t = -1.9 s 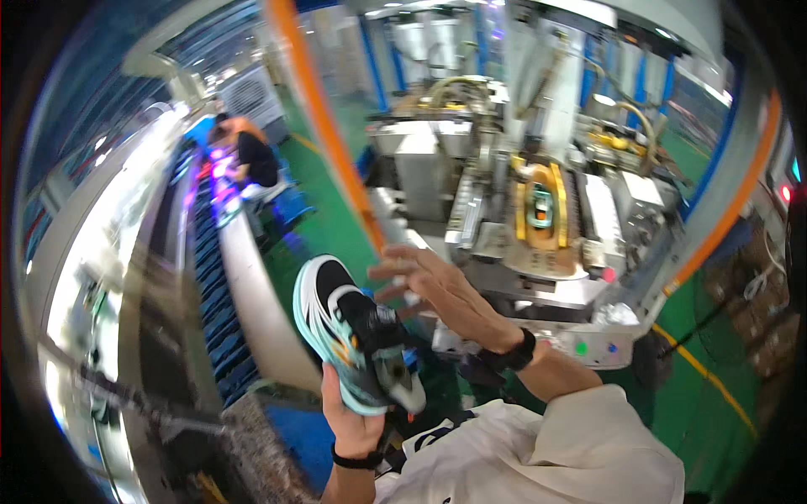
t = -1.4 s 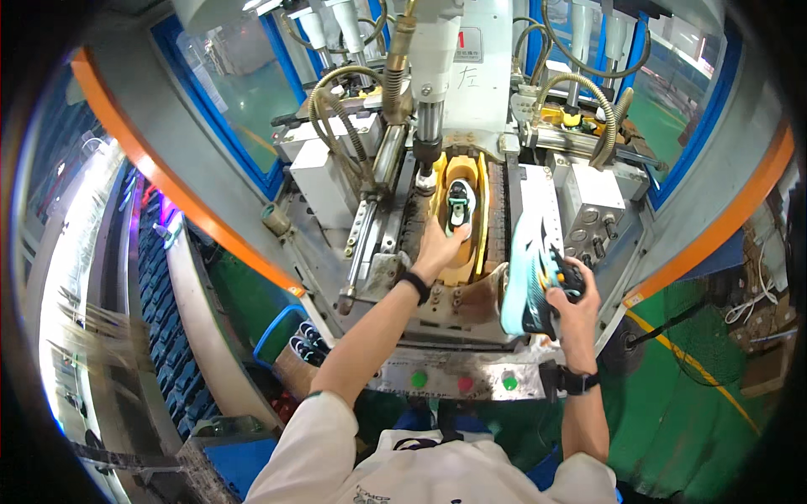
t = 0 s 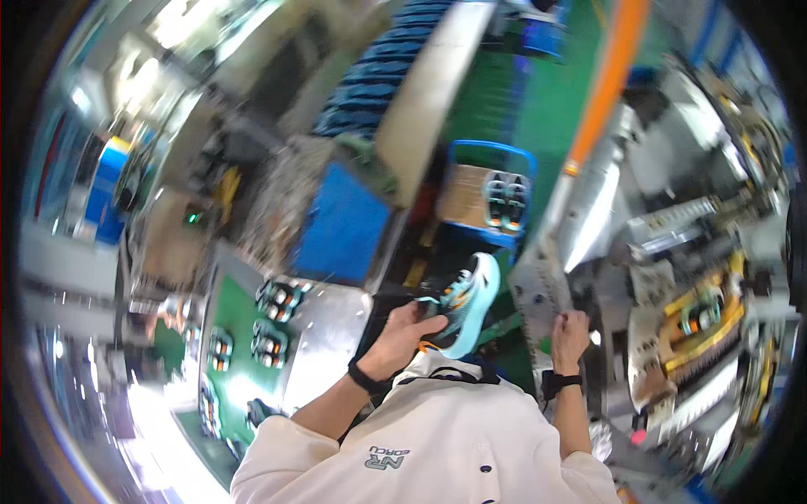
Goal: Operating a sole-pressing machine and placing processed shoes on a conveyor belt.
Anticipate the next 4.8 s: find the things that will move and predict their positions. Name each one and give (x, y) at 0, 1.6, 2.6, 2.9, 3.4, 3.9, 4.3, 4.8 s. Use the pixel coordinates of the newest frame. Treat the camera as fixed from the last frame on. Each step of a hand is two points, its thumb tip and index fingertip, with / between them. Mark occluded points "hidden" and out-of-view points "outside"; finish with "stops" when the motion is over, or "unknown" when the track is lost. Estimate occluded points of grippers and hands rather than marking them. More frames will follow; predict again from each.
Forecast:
black and turquoise sneaker: (464, 302) (233, 291) hidden hidden hidden hidden hidden (228, 296)
black and turquoise sneaker: hidden (143, 177) (304, 233) (644, 388) (672, 474) (715, 347) (703, 307) (702, 316)
black and turquoise sneaker: hidden hidden hidden (709, 429) (709, 318) (704, 342) (606, 274) (408, 332)
left hand: (444, 318)/(447, 306) (245, 292)/(238, 299) (300, 226)/(369, 227) (614, 390)/(642, 337) (695, 337)/(693, 311) (675, 336)/(673, 333) (524, 296)/(531, 263) (416, 340)/(420, 334)
right hand: (562, 318)/(565, 315) (143, 171)/(137, 161) (345, 156)/(367, 113) (612, 393)/(653, 382) (659, 488)/(673, 489) (721, 348)/(725, 354) (702, 303)/(719, 307) (563, 317)/(565, 312)

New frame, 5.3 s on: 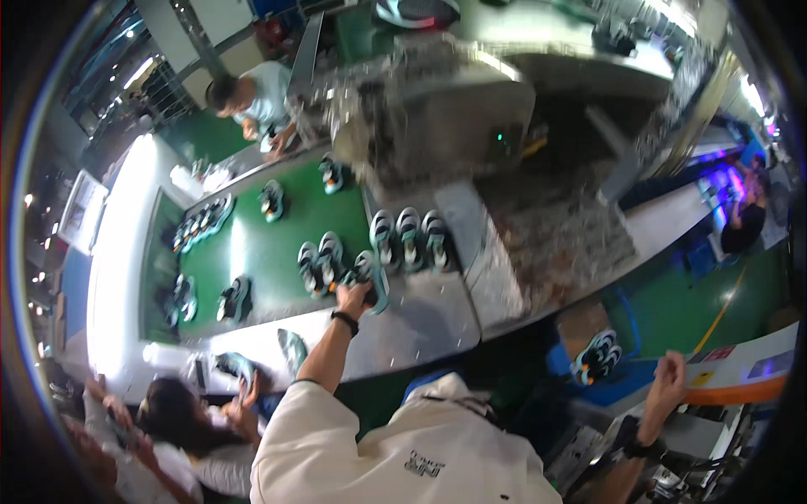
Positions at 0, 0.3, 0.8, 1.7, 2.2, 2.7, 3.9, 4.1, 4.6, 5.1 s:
black and turquoise sneaker: (367, 281) (344, 264) (333, 257) hidden hidden hidden (329, 268) stops
black and turquoise sneaker: (416, 13) (416, 13) outside outside outside outside outside outside hidden hidden
black and turquoise sneaker: hidden hidden hidden hidden hidden outside (600, 462) (546, 447) (367, 291) (291, 211)
left hand: (369, 283)/(366, 284) (358, 275)/(340, 271) (346, 269)/(324, 261) (619, 496)/(635, 483) outside outside (577, 458)/(576, 449) (525, 445)/(519, 438) (364, 298)/(364, 297) (291, 215)/(284, 216)
right hand: (665, 360)/(667, 356) (537, 45)/(537, 25) outside outside outside outside (557, 477)/(561, 474) (546, 467)/(550, 462) (676, 330)/(681, 320) (553, 34)/(512, 12)

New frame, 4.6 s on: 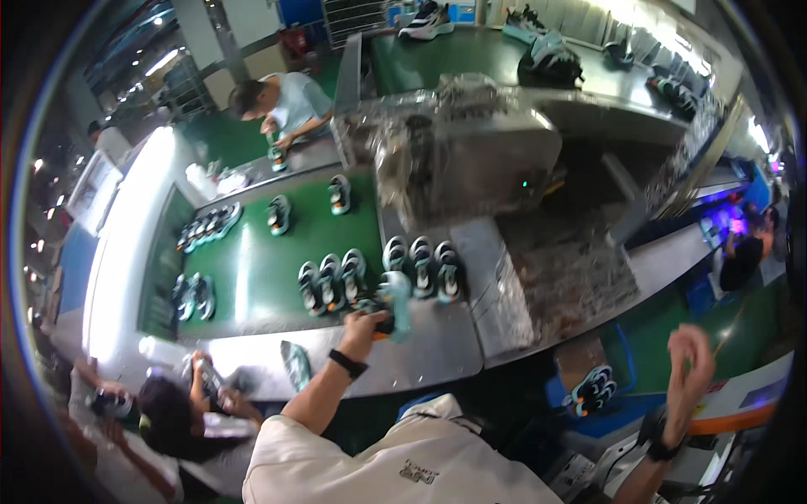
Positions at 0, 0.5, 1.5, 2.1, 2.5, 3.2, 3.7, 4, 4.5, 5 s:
black and turquoise sneaker: (387, 306) (306, 218) hidden hidden hidden hidden hidden (323, 198) stops
black and turquoise sneaker: (551, 63) (534, 57) (673, 235) outside hidden outside outside outside hidden hidden
black and turquoise sneaker: hidden hidden hidden hidden outside outside (633, 467) (566, 460) (394, 330) (367, 269)
left hand: (384, 313)/(382, 312) (309, 228)/(302, 228) (585, 228)/(615, 254) outside outside outside (588, 466)/(592, 456) (528, 460)/(534, 453) (389, 336)/(386, 333) (380, 289)/(360, 280)
right hand: (678, 340)/(682, 332) (576, 77)/(541, 54) (703, 198)/(699, 195) outside unknown

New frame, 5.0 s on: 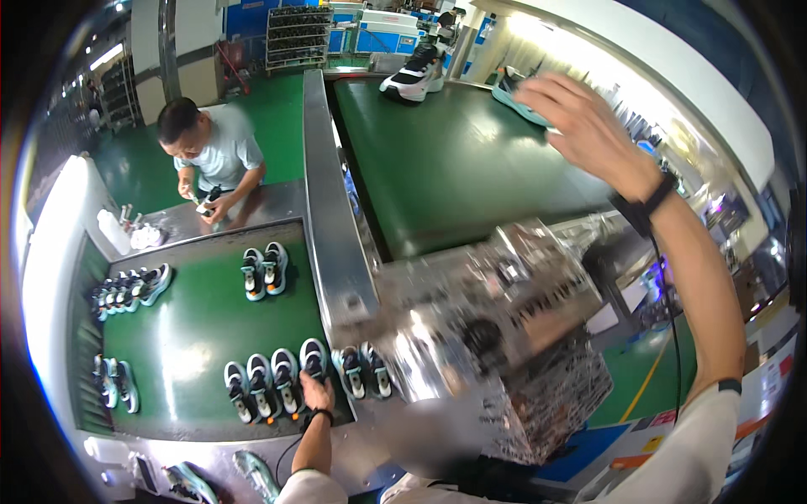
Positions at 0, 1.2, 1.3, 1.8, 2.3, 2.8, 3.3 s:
black and turquoise sneaker: (523, 97) (687, 444) (661, 482) hidden hidden outside outside
left hand: (328, 381)/(304, 371) (576, 482)/(581, 444) (608, 501)/(616, 458) unknown
right hand: (559, 122)/(529, 98) (670, 468)/(693, 433) (647, 498)/(669, 475) unknown

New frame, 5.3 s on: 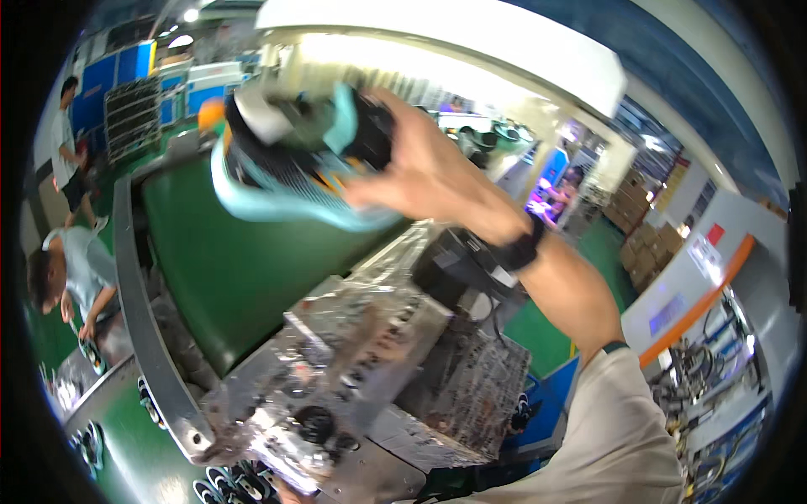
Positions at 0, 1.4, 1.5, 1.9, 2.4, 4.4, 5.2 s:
black and turquoise sneaker: hidden (643, 487) (639, 479) (645, 487) (609, 463) outside hidden
black and turquoise sneaker: (306, 157) outside outside outside (634, 482) hidden hidden
black and turquoise sneaker: hidden hidden hidden hidden hidden (476, 163) (632, 475)
left hand: (306, 483)/(293, 477) (638, 497)/(633, 491) (634, 488)/(632, 479) (646, 487)/(644, 487) (607, 474)/(603, 465) (278, 473)/(266, 456) (635, 482)/(633, 464)

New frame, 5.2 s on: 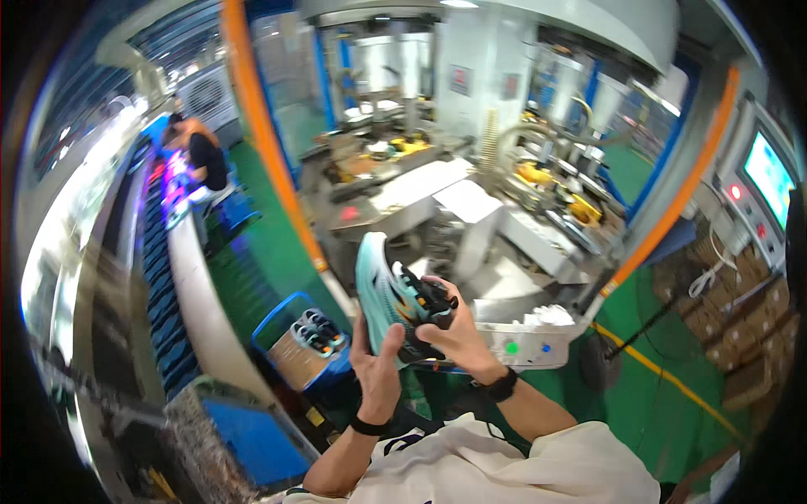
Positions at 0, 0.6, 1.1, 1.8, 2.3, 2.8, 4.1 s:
black and turquoise sneaker: hidden (513, 215) (494, 226) (344, 342) (354, 356) (350, 374) outside
black and turquoise sneaker: (401, 300) (596, 255) (546, 206) (476, 201) (476, 201) (476, 201) hidden
left hand: (394, 329)/(374, 303) (528, 224)/(505, 220) (491, 226)/(490, 229) (343, 355)/(337, 352) (354, 370)/(349, 369) (351, 385)/(346, 386) outside
right hand: (423, 325)/(427, 282) (605, 259)/(613, 247) (548, 201)/(555, 198) (496, 138)/(508, 121) (501, 92)/(501, 88) (494, 76)/(493, 70) (400, 322)/(397, 322)

